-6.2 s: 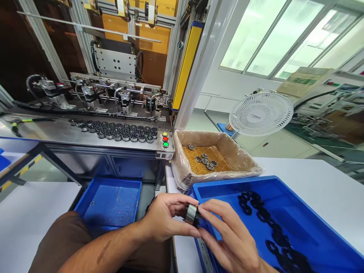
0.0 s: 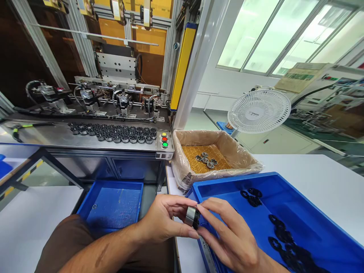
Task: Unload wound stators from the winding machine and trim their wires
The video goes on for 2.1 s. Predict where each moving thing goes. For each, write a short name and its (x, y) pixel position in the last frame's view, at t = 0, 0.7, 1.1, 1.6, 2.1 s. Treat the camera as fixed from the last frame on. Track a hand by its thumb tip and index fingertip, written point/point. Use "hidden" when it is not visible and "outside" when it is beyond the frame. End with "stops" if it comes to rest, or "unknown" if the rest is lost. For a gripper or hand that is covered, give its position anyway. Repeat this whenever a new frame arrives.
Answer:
bare steel stator core: (190, 216) (188, 199) (183, 213) (186, 212) (188, 215)
black plastic end cap: (196, 219) (190, 205) (178, 213) (182, 211) (184, 213)
black plastic end cap: hidden (235, 215) (216, 206) (202, 219) (195, 218)
left hand: (198, 245)/(196, 206) (190, 204)/(194, 191) (197, 227)/(196, 200) (195, 242)/(196, 201) (199, 244)/(198, 206)
right hand: (205, 222)/(195, 207) (226, 188)/(227, 190) (216, 204)/(216, 203) (212, 214)/(202, 211) (204, 221)/(196, 211)

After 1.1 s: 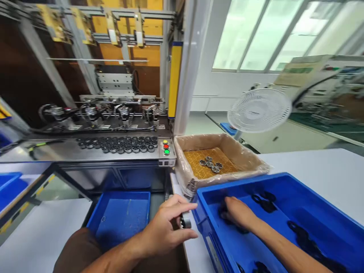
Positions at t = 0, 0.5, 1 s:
black plastic end cap: (224, 213) (203, 227) (197, 226)
left hand: (200, 236)/(199, 207) (198, 252)/(198, 208) (203, 254)/(200, 214)
right hand: (224, 210)/(224, 209) (213, 221)/(203, 218) (207, 229)/(197, 219)

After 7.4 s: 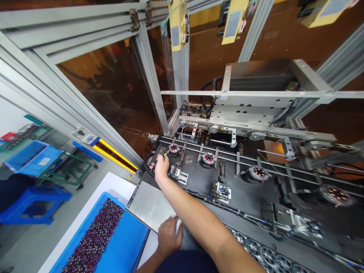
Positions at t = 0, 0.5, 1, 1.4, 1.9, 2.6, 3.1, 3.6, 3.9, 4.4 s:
black and green wire cutters: (164, 157) (175, 170) (199, 171) (200, 170) (261, 203) (261, 195) outside (358, 234) (354, 229) outside
right hand: (158, 152)/(158, 152) (167, 169)/(170, 162) (197, 167)/(194, 166) (197, 165)/(193, 164) (264, 209)/(255, 198) (260, 194)/(257, 193) outside/(360, 241) (363, 236)/(346, 224) (362, 234)/(346, 222) outside/(333, 260)

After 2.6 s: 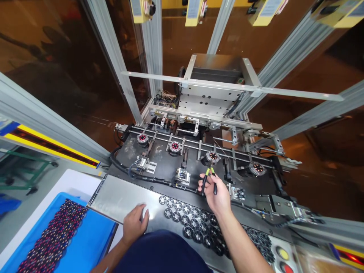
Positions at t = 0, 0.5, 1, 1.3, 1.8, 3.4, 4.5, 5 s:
black and green wire cutters: (210, 174) (268, 203) (260, 191) (258, 189) (252, 226) (148, 206) stops
red wire-wound stator: (175, 146) (175, 146) (175, 146) (175, 146) (175, 146) (174, 147) (165, 159) (139, 204)
left hand: (146, 210)/(146, 205) (147, 210)/(146, 205) (147, 211)/(146, 205) (148, 211)/(146, 205) (148, 210)/(146, 206) (142, 143)/(143, 136) stops
right hand: (209, 173)/(208, 172) (274, 215)/(261, 197) (265, 193)/(258, 186) (264, 191)/(258, 185) (265, 247)/(244, 213) (173, 150)/(171, 145) (161, 166)/(160, 166) (137, 210)/(134, 209)

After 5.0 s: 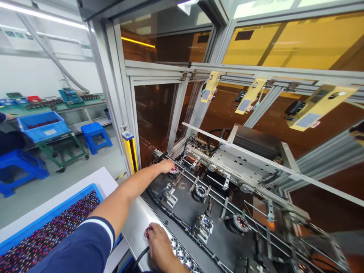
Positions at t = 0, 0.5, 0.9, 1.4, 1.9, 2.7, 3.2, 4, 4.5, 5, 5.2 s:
red wire-wound stator: (173, 168) (174, 168) (140, 207) (141, 218) stops
red wire-wound stator: (148, 233) (147, 226) stops
copper wire-wound stator: (241, 222) (241, 222) (241, 222) (241, 222) (243, 224) (242, 222) (242, 224) (270, 240) (256, 268) (110, 234) (100, 248)
copper wire-wound stator: (310, 271) (310, 271) (310, 271) (310, 271) outside (301, 272) (304, 272) (306, 271) (301, 268) (130, 244) (125, 243)
left hand: (175, 171)/(175, 168) (176, 171)/(177, 167) (142, 209)/(142, 213) (173, 213)/(175, 210) (241, 228)/(245, 222) (238, 226)/(242, 221) (240, 229)/(241, 223) (265, 245)/(264, 243) outside/(249, 261) (115, 238)/(108, 228) (107, 251)/(99, 236)
right hand: (148, 237)/(145, 234) (152, 238)/(148, 228) (184, 272)/(177, 270) outside outside/(301, 264) (297, 272)/(294, 264) (295, 270)/(291, 261) (297, 272)/(295, 266) (293, 271)/outside (123, 247)/(125, 242) (120, 242)/(123, 237)

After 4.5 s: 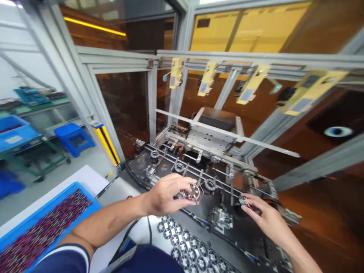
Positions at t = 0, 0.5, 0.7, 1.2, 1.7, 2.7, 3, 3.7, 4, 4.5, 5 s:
copper wire-wound stator: (193, 193) (93, 207) (83, 216) (100, 220) (112, 212) (112, 205) (115, 204) stops
copper wire-wound stator: (245, 201) (119, 220) (111, 217) (109, 212) stops
unwound capped stator: hidden (149, 225) (149, 225) (149, 225) (149, 225) (149, 225) (154, 224) (148, 228) (132, 221) (133, 225) (133, 221)
left hand: (194, 201)/(191, 192) (98, 210)/(89, 203) (90, 220)/(80, 209) (108, 223)/(100, 205) (116, 218)/(110, 201) (117, 205)/(117, 199) (115, 218)/(116, 197) (128, 213)/(126, 196) (133, 222)/(144, 211) (131, 231)/(138, 218) (134, 228)/(140, 216)
right hand: (240, 204)/(237, 207) (112, 223)/(115, 219) (106, 217)/(110, 213) (115, 218)/(122, 228) (125, 217)/(129, 214) (161, 238)/(163, 238) (158, 227)/(155, 227) (151, 226)/(147, 223) (135, 229)/(131, 215) (140, 229)/(133, 220) (143, 227)/(134, 219)

